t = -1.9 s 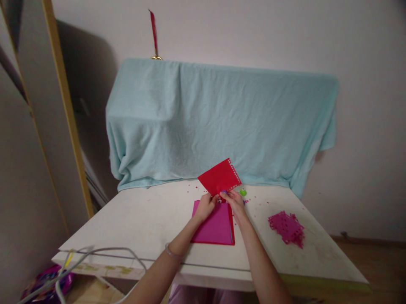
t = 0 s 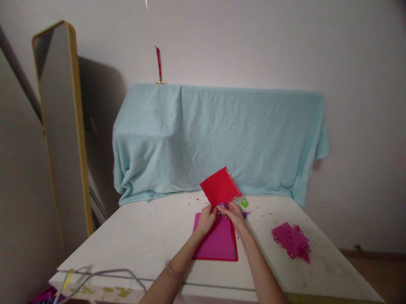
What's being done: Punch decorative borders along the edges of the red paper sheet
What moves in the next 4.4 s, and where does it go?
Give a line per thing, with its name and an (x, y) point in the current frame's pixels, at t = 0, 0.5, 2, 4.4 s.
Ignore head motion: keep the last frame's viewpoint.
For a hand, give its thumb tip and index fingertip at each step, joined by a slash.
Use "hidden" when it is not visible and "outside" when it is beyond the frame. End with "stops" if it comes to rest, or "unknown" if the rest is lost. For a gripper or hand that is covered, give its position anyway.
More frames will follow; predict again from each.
red paper sheet: (220, 187) (221, 187) (221, 187) (203, 186)
left hand: (217, 207)/(219, 211) (217, 206)/(219, 210) (217, 206)/(219, 210) (211, 203)/(213, 201)

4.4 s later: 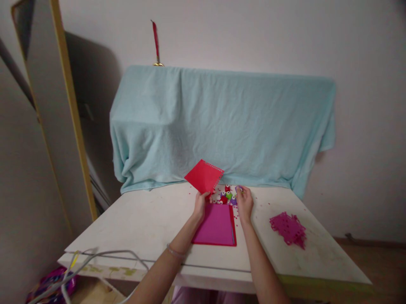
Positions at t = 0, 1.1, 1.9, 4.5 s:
purple craft punch: hidden (226, 198) hidden (231, 189)

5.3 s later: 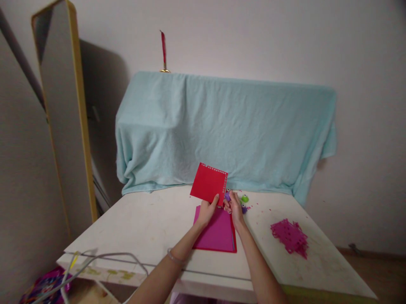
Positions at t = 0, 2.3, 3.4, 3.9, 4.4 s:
left hand: (219, 195)/(219, 193) (222, 205)/(220, 197) unknown
right hand: (232, 193)/(229, 198) (223, 197)/(223, 194) (223, 196)/(223, 195) (224, 197)/(223, 195) (226, 196)/(225, 197)

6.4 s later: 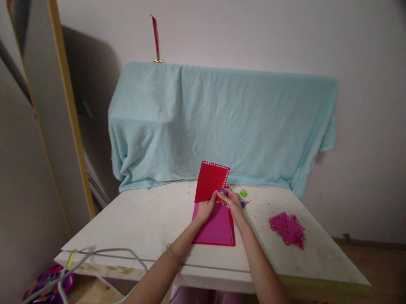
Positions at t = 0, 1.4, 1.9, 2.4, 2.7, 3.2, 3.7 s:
red paper sheet: (211, 182) (213, 181) (211, 181) (210, 181) (209, 180) (207, 179) (202, 179)
right hand: (221, 193)/(220, 191) (221, 193)/(220, 192) (220, 193)/(220, 192) (221, 192)/(220, 191) (229, 189)/(225, 189) (229, 188)/(226, 189) (219, 195)/(220, 195)

